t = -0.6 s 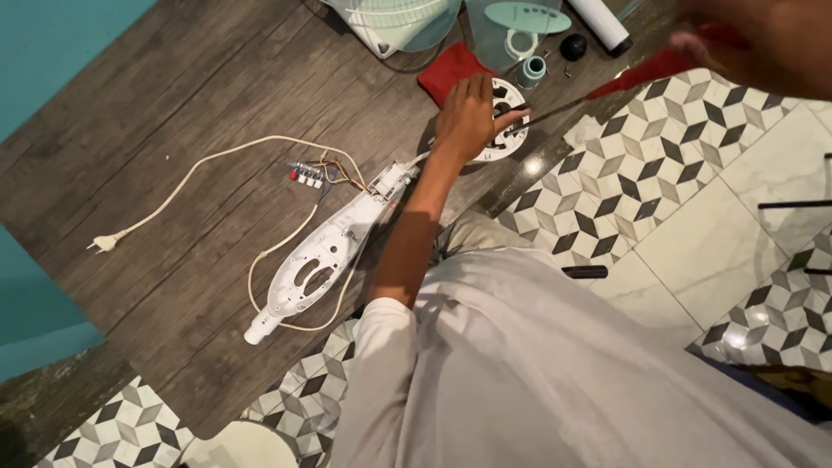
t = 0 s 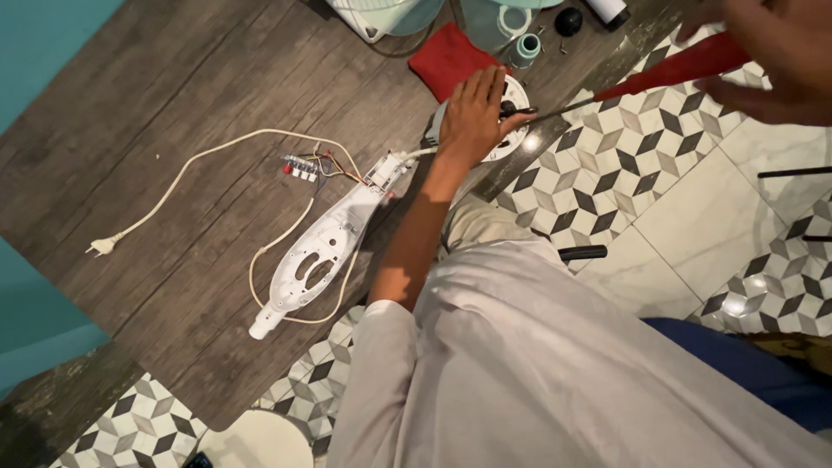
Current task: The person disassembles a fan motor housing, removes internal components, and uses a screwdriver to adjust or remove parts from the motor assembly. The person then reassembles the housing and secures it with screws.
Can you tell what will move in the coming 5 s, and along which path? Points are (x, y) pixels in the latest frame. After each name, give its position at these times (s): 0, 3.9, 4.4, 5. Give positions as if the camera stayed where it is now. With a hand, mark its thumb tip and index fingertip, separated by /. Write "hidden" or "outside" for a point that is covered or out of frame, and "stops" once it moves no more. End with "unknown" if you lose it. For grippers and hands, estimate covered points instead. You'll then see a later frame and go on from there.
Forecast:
red-handled screwdriver: (637, 83) hidden hidden (633, 40)
round white fan motor housing: (491, 118) (500, 112) (504, 113) (509, 111)
left hand: (531, 117)/(497, 67) (521, 92)/(502, 85) (532, 99)/(512, 88) (537, 98)/(515, 85)

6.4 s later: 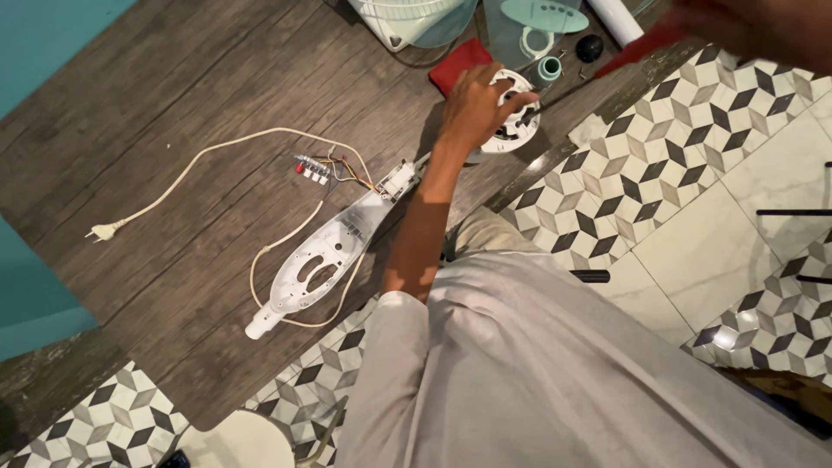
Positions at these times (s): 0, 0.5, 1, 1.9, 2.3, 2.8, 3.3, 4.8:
red-handled screwdriver: (624, 57) (618, 68) (614, 89) (615, 89) (628, 92) (636, 117) (636, 120) (639, 135)
round white fan motor housing: (502, 112) (503, 120) (502, 123) (495, 125) (498, 126) (499, 132) (495, 132) (493, 133)
left hand: (534, 101)/(510, 88) (532, 116)/(511, 96) (529, 118)/(508, 99) (523, 118)/(496, 99) (528, 121)/(500, 98) (535, 131)/(504, 106) (535, 133)/(501, 106) (535, 138)/(502, 111)
right hand: (664, 38)/(644, 27) (648, 48)/(642, 40) (646, 79)/(653, 58) (664, 97)/(654, 72) (680, 95)/(663, 59) (707, 115)/(683, 98) (712, 123)/(693, 104) (697, 156)/(689, 124)

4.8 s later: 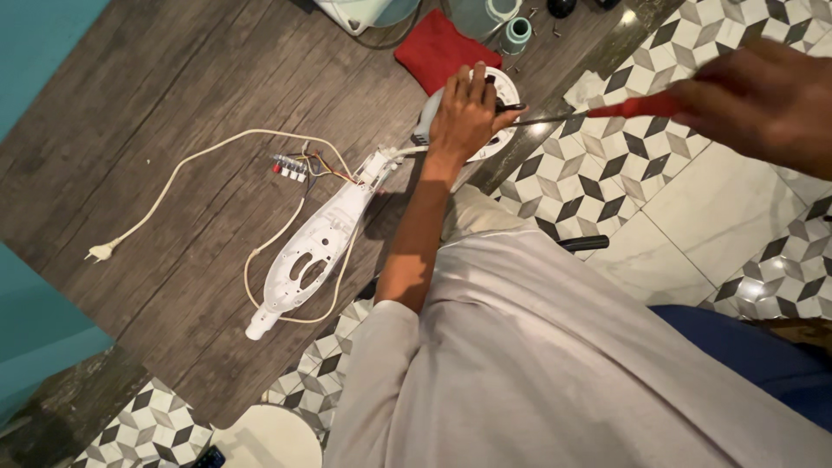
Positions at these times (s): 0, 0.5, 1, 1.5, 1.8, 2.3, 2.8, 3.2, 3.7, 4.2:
red-handled screwdriver: (620, 109) (619, 130) (629, 137) (636, 137) (622, 137) (616, 130) (595, 139) (582, 137) (578, 139) (584, 137)
round white fan motor housing: (476, 114) (474, 114) (473, 119) (475, 116) (476, 115) (479, 114) (464, 115) (452, 110) stops
left hand: (520, 114)/(483, 89) (527, 119)/(490, 92) (529, 126)/(494, 94) (528, 123)/(493, 92) (524, 117)/(490, 89) (513, 108)/(485, 79) (507, 117)/(481, 86) (502, 118)/(473, 86) (498, 111)/(470, 78) (498, 109)/(469, 77)
right hand: (685, 126)/(673, 92) (688, 158)/(691, 121) (687, 142)/(697, 115) (705, 139)/(715, 121) (690, 152)/(676, 121) (704, 145)/(665, 121) (650, 150)/(632, 126) (628, 153)/(626, 134) (638, 169)/(617, 138) (633, 171)/(620, 143)

